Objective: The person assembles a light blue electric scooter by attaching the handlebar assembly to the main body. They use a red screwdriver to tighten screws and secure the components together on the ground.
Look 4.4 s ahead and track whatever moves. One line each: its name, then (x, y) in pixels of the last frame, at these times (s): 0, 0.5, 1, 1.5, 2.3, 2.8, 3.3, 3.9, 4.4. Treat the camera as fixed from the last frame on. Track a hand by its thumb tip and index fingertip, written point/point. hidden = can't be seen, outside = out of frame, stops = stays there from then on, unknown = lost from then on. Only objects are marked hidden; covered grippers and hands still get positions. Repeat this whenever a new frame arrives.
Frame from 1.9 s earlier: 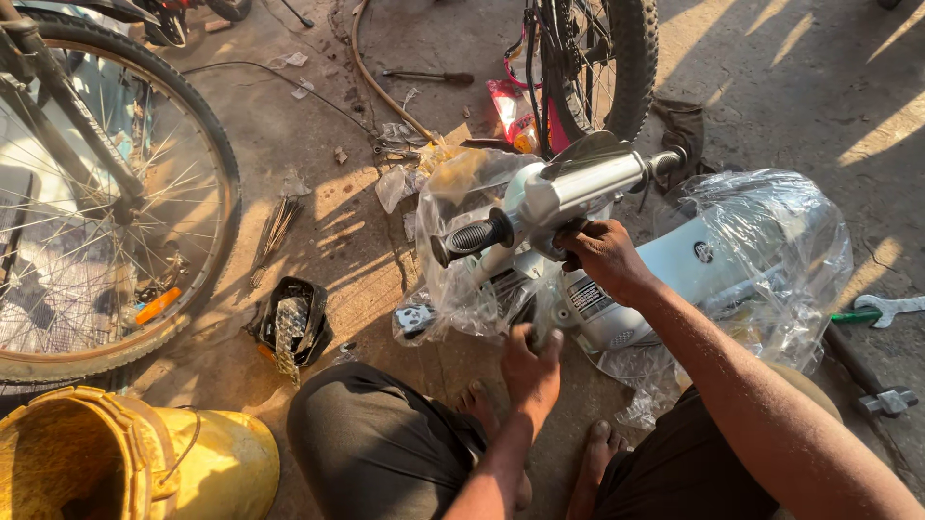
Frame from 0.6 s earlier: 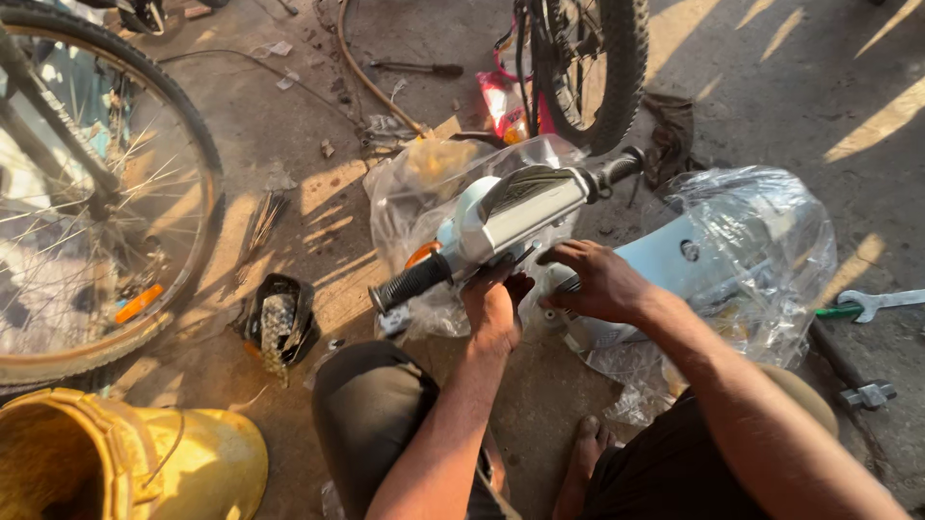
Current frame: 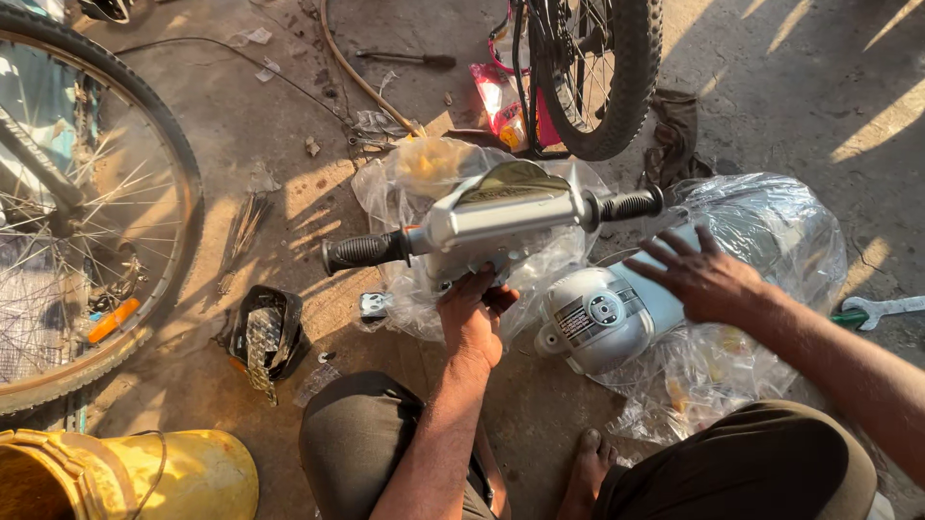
toy scooter handlebar assembly: (491, 231) (463, 219) (429, 210) (417, 199) (412, 197) (412, 184) (478, 158) (470, 149) (486, 157)
light blue scooter body: (672, 282) (675, 269) (675, 275) (663, 309) (679, 283) (790, 328) outside (536, 377) (526, 360)
long silver bolt: hidden (480, 260) (453, 243) (443, 226) (438, 227) (442, 219) (491, 194) (469, 182) (483, 182)
left hand: (485, 270)/(489, 274) (463, 260)/(468, 261) (447, 258)/(450, 250) (438, 244)/(442, 236) (435, 247)/(439, 238) (436, 234)/(440, 238) (470, 216)/(474, 209) (459, 190)/(465, 192) (467, 196)/(478, 194)
right hand: (678, 333)/(624, 261) (647, 339)/(610, 261) (650, 332)/(606, 252) (576, 353)/(568, 253) (533, 292)/(531, 281) (859, 364)/(864, 274) (604, 412)/(605, 336) (490, 239)/(501, 240) (504, 203)/(512, 190)

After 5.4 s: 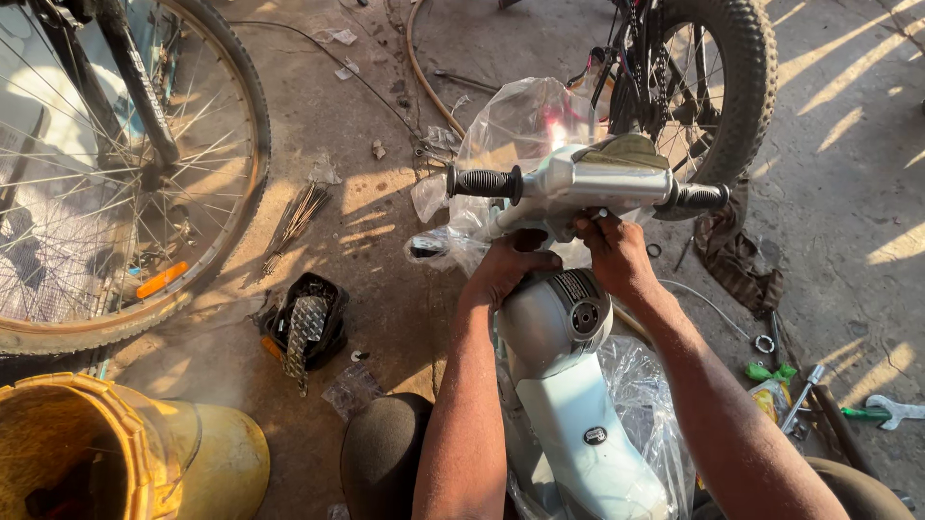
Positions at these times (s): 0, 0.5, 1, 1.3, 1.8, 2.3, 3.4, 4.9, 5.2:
toy scooter handlebar assembly: (578, 191) (558, 187) (555, 187) (545, 190) (543, 198) (540, 199) (539, 201) (526, 225) (536, 217)
light blue scooter body: (574, 407) (578, 401) (578, 396) (578, 397) (572, 397) (565, 398) (559, 396) stops
long silver bolt: (597, 215) (579, 212) (580, 206) (577, 204) (572, 211) (567, 217) hidden hidden hidden
left hand: (552, 256)/(545, 230) (556, 262)/(540, 237) (552, 259)/(546, 242) (553, 258)/(545, 240) (526, 262)/(520, 248) (513, 244)/(485, 217) (515, 242)/(495, 229) (487, 279)/(488, 276) (489, 286)/(488, 281)
right hand: (581, 220)/(578, 217) (566, 221)/(559, 226) (567, 212)/(558, 226) (565, 211)/(553, 219) (564, 217)/(550, 230) (558, 222)/(544, 232) (550, 234)/(547, 241) (542, 241)/(540, 251) (548, 233)/(535, 243)

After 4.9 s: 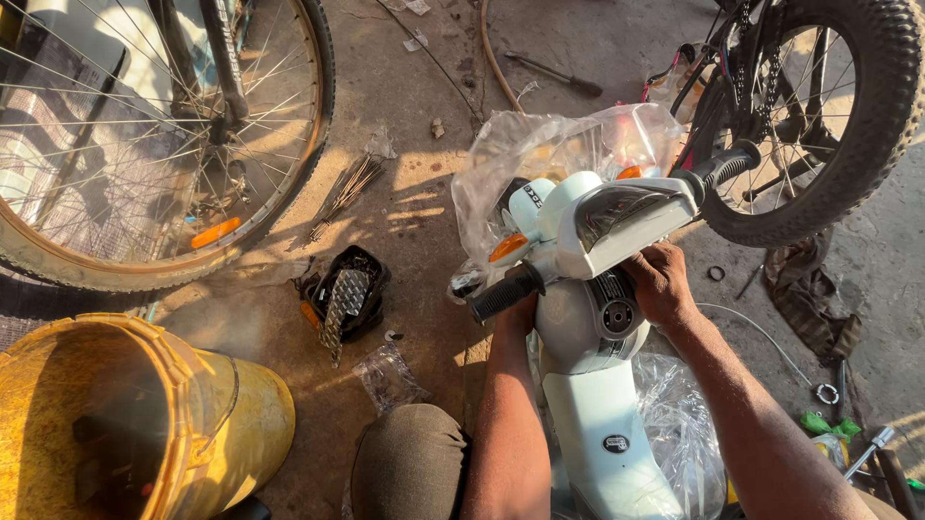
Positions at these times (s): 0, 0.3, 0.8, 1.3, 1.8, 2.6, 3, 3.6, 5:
toy scooter handlebar assembly: (600, 227) (611, 220) (617, 222) (616, 215) (632, 200) (625, 205) (618, 200) (619, 196) (588, 215)
light blue scooter body: (596, 407) (596, 405) (597, 389) (595, 391) (604, 395) (599, 399) (592, 393) (592, 398) (586, 386)
long silver bolt: hidden hidden hidden hidden hidden (653, 250) (642, 251) (751, 244) hidden
left hand: (541, 275)/(542, 272) (540, 282)/(540, 276) (545, 264)/(543, 253) (555, 254)/(551, 238) (579, 241)/(579, 238) (565, 246)/(561, 258) (558, 251)/(560, 249) (554, 253)/(552, 265) (545, 254)/(547, 263)
right hand: (623, 249)/(614, 258) (631, 241)/(611, 249) (633, 240)/(620, 249) (624, 232)/(610, 243) (642, 227)/(624, 232) (627, 249)/(611, 242) (613, 248)/(601, 242) (699, 246)/(698, 232) (572, 278)/(588, 265)

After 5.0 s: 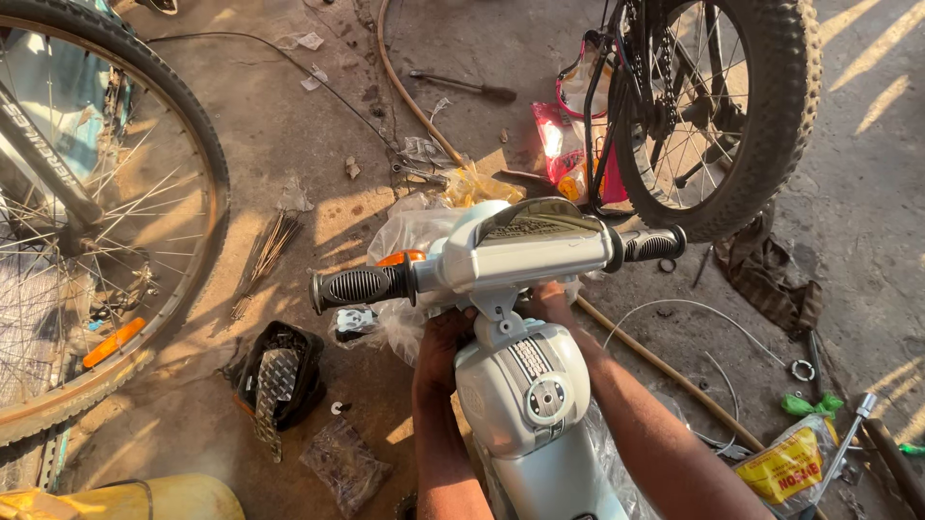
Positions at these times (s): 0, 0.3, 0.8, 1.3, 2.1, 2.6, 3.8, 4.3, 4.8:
toy scooter handlebar assembly: (506, 260) (514, 261) (518, 253) (531, 247) (532, 246) (530, 244) (511, 245) (508, 255) (510, 255)
long silver bolt: hidden hidden hidden (556, 306) (589, 299) hidden hidden hidden hidden
left hand: (470, 312)/(476, 321) (471, 311)/(475, 324) (475, 309)/(476, 327) (476, 310)/(478, 327) (476, 310)/(485, 320) (474, 309)/(478, 325) (469, 314)/(480, 314) (446, 333)/(450, 323) (456, 331)/(462, 316)
right hand: (518, 312)/(533, 293) (504, 319)/(514, 301) (542, 317)/(517, 311) (545, 326)/(539, 318) (584, 318)/(577, 312) (592, 344)/(575, 340) (552, 289)/(571, 212) (553, 284)/(548, 211) (562, 291)/(558, 217)

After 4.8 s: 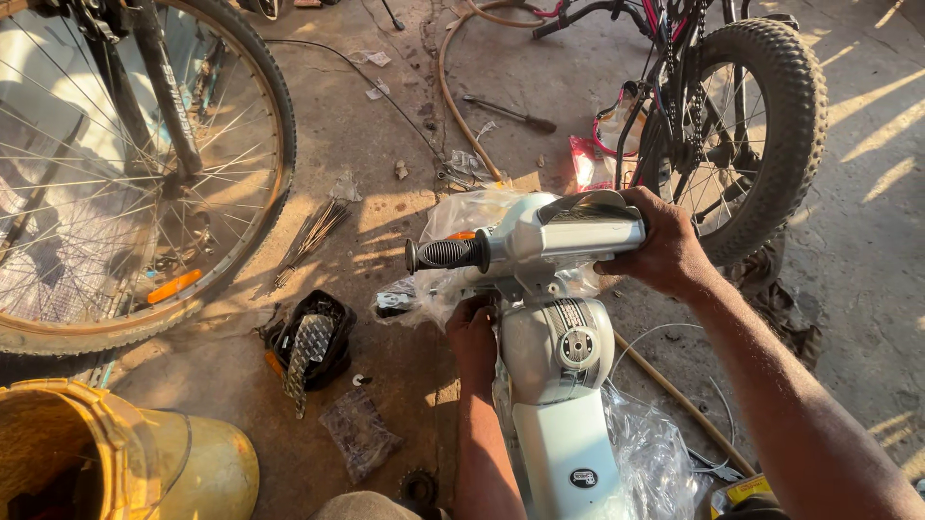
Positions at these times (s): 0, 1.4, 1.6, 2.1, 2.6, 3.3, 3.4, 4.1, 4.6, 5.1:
toy scooter handlebar assembly: (549, 238) (572, 227) (578, 220) (594, 231) (573, 248) (555, 257) (553, 266) (543, 274) (543, 269) (561, 251)
long silver bolt: hidden hidden hidden hidden hidden hidden hidden (604, 351) (605, 347) (567, 310)
left hand: (486, 306)/(493, 295) (515, 277)/(524, 290) (511, 271)/(523, 275) (527, 279)/(538, 289) (512, 287)/(523, 290) (509, 316)/(512, 295) (506, 317)/(512, 297) (508, 323)/(510, 296) (511, 325)/(515, 296) (508, 287)/(518, 298)
right hand: (596, 268)/(601, 203) (618, 267)/(620, 212) (627, 261)/(630, 214) (651, 264)/(648, 216) (628, 283)/(621, 224) (675, 265)/(673, 208) (715, 243)/(721, 220) (612, 359)/(608, 345) (617, 353)/(618, 349) (560, 303)/(561, 290)

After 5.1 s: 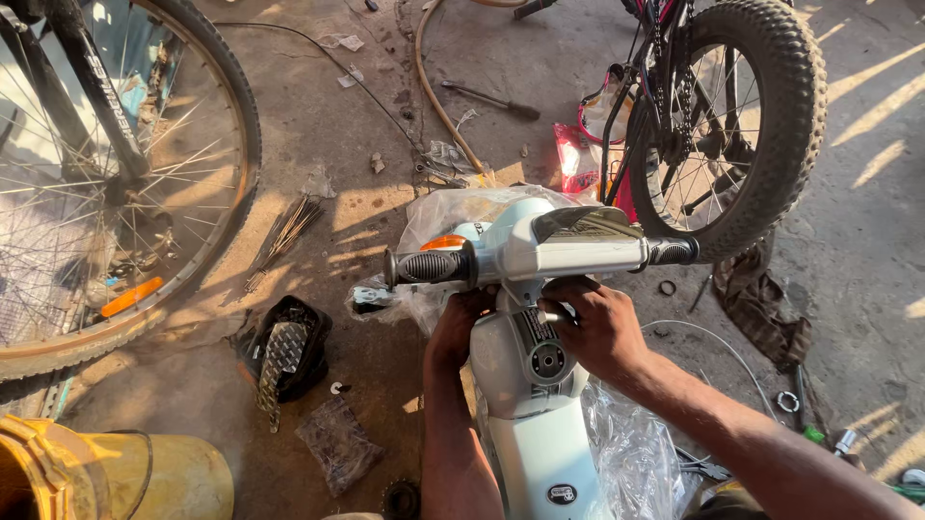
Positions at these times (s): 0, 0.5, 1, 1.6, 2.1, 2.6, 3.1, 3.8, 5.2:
toy scooter handlebar assembly: (546, 251) (564, 253) (563, 252) (562, 250) (561, 247) (562, 239) (562, 241) (569, 243) (573, 238)
long silver bolt: (551, 318) (545, 308) (549, 307) (541, 308) (554, 292) (573, 284) (568, 293) (561, 290) (546, 298)
left hand: (492, 289)/(502, 300) (495, 293)/(500, 295) (494, 292)/(501, 293) (496, 291)/(505, 298) (495, 289)/(506, 293) (498, 289)/(503, 283) (498, 288)/(505, 280) (501, 288)/(510, 288) (500, 292)/(510, 301)
right hand: (544, 310)/(545, 296) (534, 309)/(536, 295) (536, 306)/(540, 294) (535, 312)/(539, 296) (534, 300)/(539, 287) (576, 302)/(571, 292) (577, 296)/(598, 264) (561, 296)/(569, 286) (579, 312)/(569, 302)

